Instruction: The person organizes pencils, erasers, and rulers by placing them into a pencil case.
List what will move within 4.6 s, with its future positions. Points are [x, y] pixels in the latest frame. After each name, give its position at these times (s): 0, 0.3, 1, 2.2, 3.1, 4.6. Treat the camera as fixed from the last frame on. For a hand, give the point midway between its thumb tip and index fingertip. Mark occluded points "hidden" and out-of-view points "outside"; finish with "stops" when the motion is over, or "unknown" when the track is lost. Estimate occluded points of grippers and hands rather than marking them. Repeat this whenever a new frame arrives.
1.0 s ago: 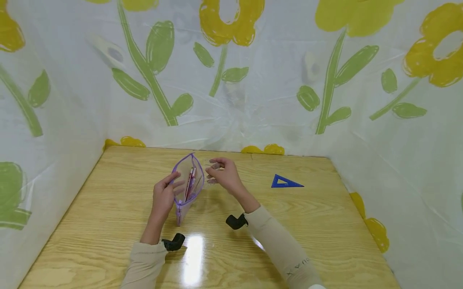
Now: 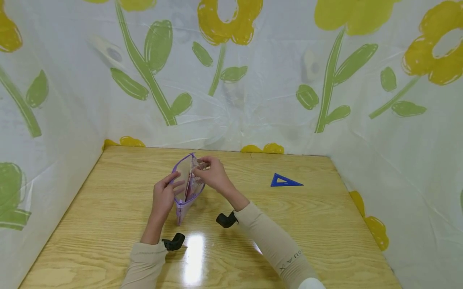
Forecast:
right hand: [192, 166] [192, 166] [198, 166] [241, 181] [271, 180] [277, 180]

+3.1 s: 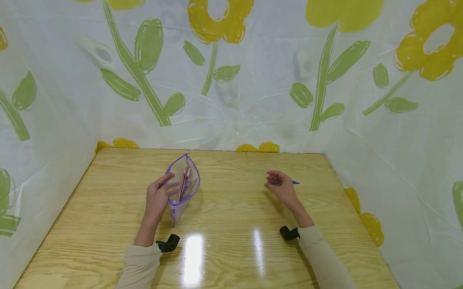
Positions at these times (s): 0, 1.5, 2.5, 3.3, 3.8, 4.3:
blue triangle ruler: [293, 182] [273, 183] [274, 200] [257, 201] [240, 195] [206, 182]
right hand: [266, 179] [273, 179] [269, 186] [257, 180] [238, 172] [214, 163]

